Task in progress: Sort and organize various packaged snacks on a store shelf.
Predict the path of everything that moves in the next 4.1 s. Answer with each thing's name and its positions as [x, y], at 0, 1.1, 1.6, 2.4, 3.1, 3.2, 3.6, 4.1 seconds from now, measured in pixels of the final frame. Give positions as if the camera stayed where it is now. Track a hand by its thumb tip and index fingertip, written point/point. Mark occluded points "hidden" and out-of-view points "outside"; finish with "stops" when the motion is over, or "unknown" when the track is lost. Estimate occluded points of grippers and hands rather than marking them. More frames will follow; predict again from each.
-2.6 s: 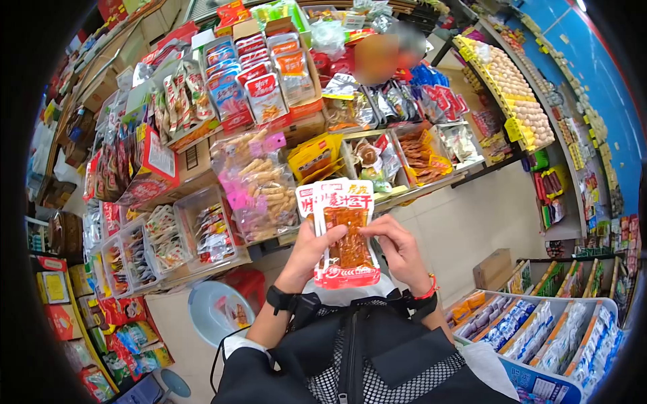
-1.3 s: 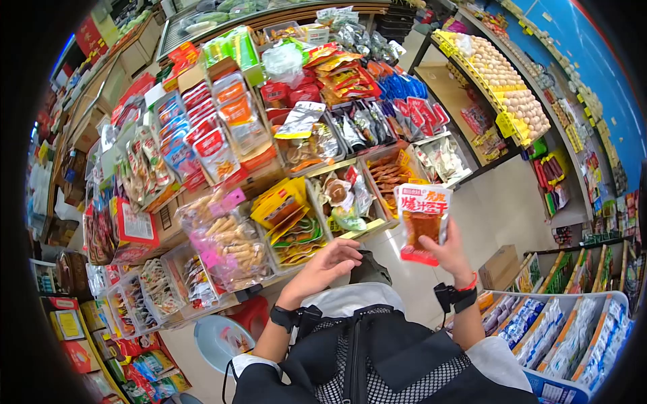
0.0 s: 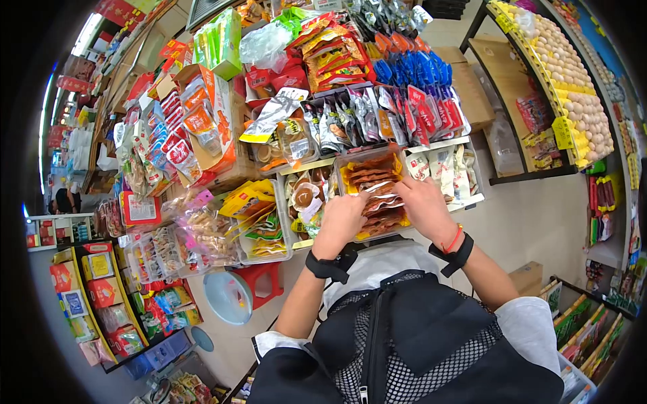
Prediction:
bunch of red-and-white tofu snack packets: [382, 206] [378, 214] [356, 229] hidden hidden hidden hidden hidden
left hand: [363, 220]/[365, 200] [367, 228]/[370, 199] [283, 297]/[284, 293] [277, 344]/[275, 339] [233, 317]/[231, 311] [227, 318]/[224, 310] [224, 329]/[225, 321] [230, 332]/[234, 325]
right hand: [410, 201]/[402, 195] [403, 214]/[398, 200] [347, 282]/[341, 275] [243, 308]/[246, 304] [237, 304]/[241, 303] [236, 303]/[240, 301] [227, 299]/[227, 290] [224, 307]/[223, 295]

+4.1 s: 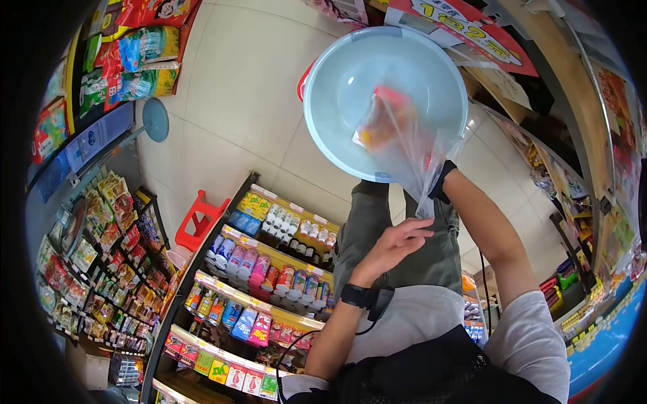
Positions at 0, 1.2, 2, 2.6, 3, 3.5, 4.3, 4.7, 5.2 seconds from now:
clear plastic bag: [406, 144] [419, 160] [408, 175] [391, 109] stops
yellow-edged snack packet: [381, 132] [389, 136] [446, 198] [503, 202] [410, 331] [407, 341] [538, 346] [574, 338] [609, 312]
single red-and-white tofu snack packet: [391, 110] [385, 138] [435, 201] [481, 190] [462, 313] [502, 359] [526, 346] [554, 340] [599, 311]
left hand: [424, 241]/[434, 223] [375, 208]/[376, 194] [347, 174]/[346, 170] [332, 173]/[338, 164] [403, 367]/[415, 335] [411, 371]/[420, 353] [536, 359]/[543, 349] [571, 350]/[578, 339] [601, 328]/[609, 315]
right hand: [374, 130]/[386, 100] [389, 160]/[386, 136] [464, 207]/[450, 204] [505, 230]/[497, 211] [416, 373]/[440, 345] [490, 394]/[505, 383] [524, 365]/[533, 356] [554, 357]/[561, 348] [598, 326]/[603, 317]

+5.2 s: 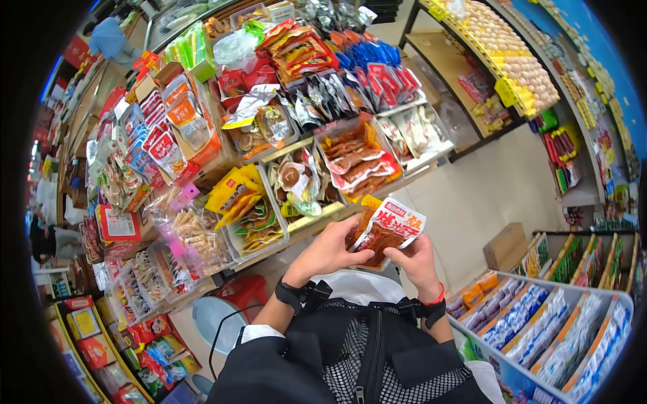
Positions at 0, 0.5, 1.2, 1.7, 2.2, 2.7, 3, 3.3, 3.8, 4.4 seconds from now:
yellow-edged snack packet: [364, 224] [367, 129] [347, 140] [346, 143] [352, 148] [352, 148] [352, 148] [352, 148] [352, 148] hidden
single red-and-white tofu snack packet: [387, 231] [370, 146] [369, 147] [368, 157] [368, 157] [368, 157] [368, 157] [368, 157] [368, 157] hidden
left hand: [371, 254]/[372, 221] [356, 139]/[358, 119] [363, 153]/[362, 127] [365, 158]/[365, 135] [319, 173]/[320, 157] [249, 259]/[252, 254] [257, 291]/[261, 287] [326, 350]/[328, 349] [305, 351]/[304, 345] [237, 328]/[229, 324]
right hand: [386, 250]/[392, 223] [440, 160]/[437, 148] [440, 137]/[435, 132] [428, 132]/[423, 128] [386, 154]/[381, 152] [334, 225]/[335, 224] [329, 243]/[333, 240] [349, 245]/[351, 241] [333, 272]/[331, 267] [271, 321]/[273, 319]

